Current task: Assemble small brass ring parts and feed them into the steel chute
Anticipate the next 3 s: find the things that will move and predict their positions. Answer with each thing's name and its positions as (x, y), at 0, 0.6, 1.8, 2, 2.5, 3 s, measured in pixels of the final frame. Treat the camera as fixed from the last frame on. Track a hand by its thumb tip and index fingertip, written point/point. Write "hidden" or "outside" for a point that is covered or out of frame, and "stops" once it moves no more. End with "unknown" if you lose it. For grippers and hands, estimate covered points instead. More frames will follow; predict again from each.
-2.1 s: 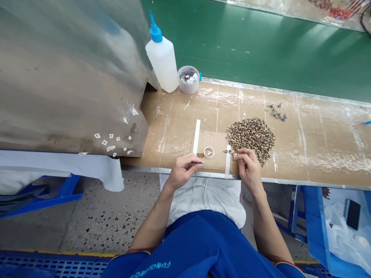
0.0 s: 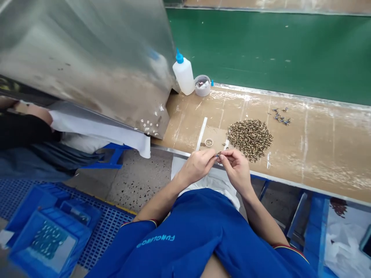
small blue-grey piece: (217, 155) (213, 151) (209, 151) (210, 150) (210, 155) (213, 159)
small brass ring part: (220, 154) (216, 150) (213, 151) (214, 149) (213, 154) (215, 157)
left hand: (216, 157)/(213, 163) (212, 151)/(210, 155) (211, 153)/(208, 153) (211, 152)/(210, 151) (212, 153)/(206, 160) (212, 155)/(207, 165)
right hand: (219, 155)/(219, 156) (215, 152)/(215, 153) (213, 152)/(213, 156) (215, 150)/(213, 153) (216, 154)/(215, 161) (217, 158)/(216, 166)

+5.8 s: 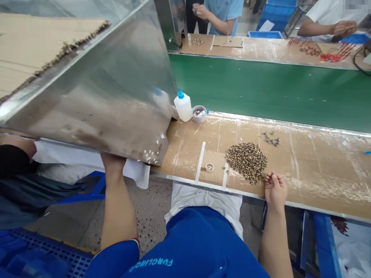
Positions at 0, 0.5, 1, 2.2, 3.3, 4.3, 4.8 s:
small blue-grey piece: hidden (175, 184) (205, 178) stops
right hand: (273, 172)/(272, 175) (272, 171)/(273, 175) (252, 168)/(251, 169) (212, 169)/(215, 163) (216, 164)/(214, 166) (212, 171)/(211, 173) (210, 173)/(209, 175)

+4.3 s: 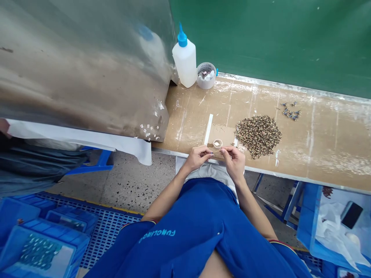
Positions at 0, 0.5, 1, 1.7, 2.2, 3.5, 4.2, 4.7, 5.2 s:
right hand: (221, 149)/(219, 150) (219, 150)/(216, 152) (218, 150)/(216, 153) (222, 142)/(219, 144) (223, 141)/(220, 144) (217, 148)/(215, 151) (223, 144)/(221, 144) (241, 148)/(238, 147) (236, 148)/(233, 149)

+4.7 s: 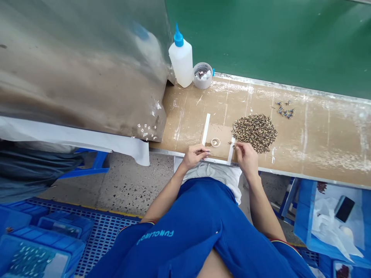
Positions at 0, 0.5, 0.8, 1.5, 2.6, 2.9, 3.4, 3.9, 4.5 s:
small blue-grey piece: (209, 152) (209, 152) (212, 156) (216, 153) (220, 147) (220, 148) (218, 151) (217, 150) (217, 155)
small brass ring part: hidden hidden hidden (231, 147) (224, 146) (224, 148) (221, 151) (219, 151) (220, 155)
left hand: (210, 154)/(209, 154) (212, 154)/(208, 154) (215, 157)/(212, 157) (217, 152)/(215, 155) (220, 149)/(218, 153) (222, 149)/(216, 154) (220, 151)/(214, 156) (218, 152)/(215, 157) (218, 153)/(216, 158)
right hand: (238, 146)/(235, 145) (233, 147)/(230, 147) (235, 146)/(232, 149) (234, 150)/(228, 149) (224, 147)/(222, 149) (224, 148)/(223, 150) (222, 153)/(220, 156) (219, 151)/(218, 153) (223, 154)/(221, 158)

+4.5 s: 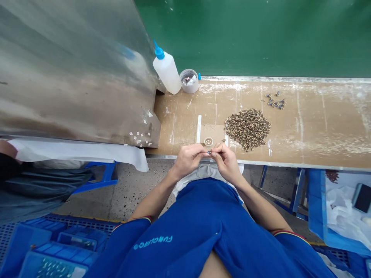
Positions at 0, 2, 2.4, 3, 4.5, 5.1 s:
small blue-grey piece: hidden hidden hidden (192, 160) (206, 151) (207, 151)
right hand: (212, 151)/(212, 155) (287, 127)/(281, 129) (289, 131)/(282, 133) (220, 144)/(219, 142) (217, 142)/(215, 145) (213, 145)/(211, 147)

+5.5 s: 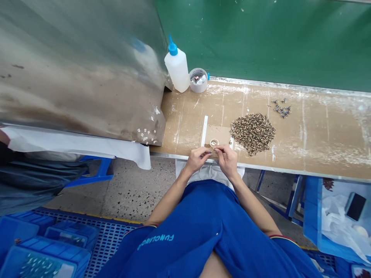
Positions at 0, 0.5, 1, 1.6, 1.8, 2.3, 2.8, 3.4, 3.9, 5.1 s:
small blue-grey piece: (212, 153) (211, 154) (210, 153) (212, 160) (212, 159) (213, 157) (213, 156) (217, 158) (217, 156) (286, 113)
small brass ring part: hidden hidden hidden (229, 146) (222, 152) (215, 156) (216, 155) (220, 157) (220, 155) (289, 112)
left hand: (211, 154)/(212, 155) (212, 153)/(211, 155) (211, 154)/(210, 155) (213, 158)/(212, 161) (212, 158)/(210, 163) (214, 157)/(212, 161) (215, 156)/(213, 161) (219, 157)/(215, 162) (217, 156)/(215, 161) (127, 116)/(124, 119)
right hand: (216, 148)/(213, 151) (220, 142)/(217, 144) (236, 144)/(233, 142) (228, 146)/(227, 148) (220, 154)/(221, 154) (216, 157)/(215, 156) (216, 156)/(215, 157) (221, 158)/(220, 161) (222, 156)/(221, 159) (292, 109)/(290, 112)

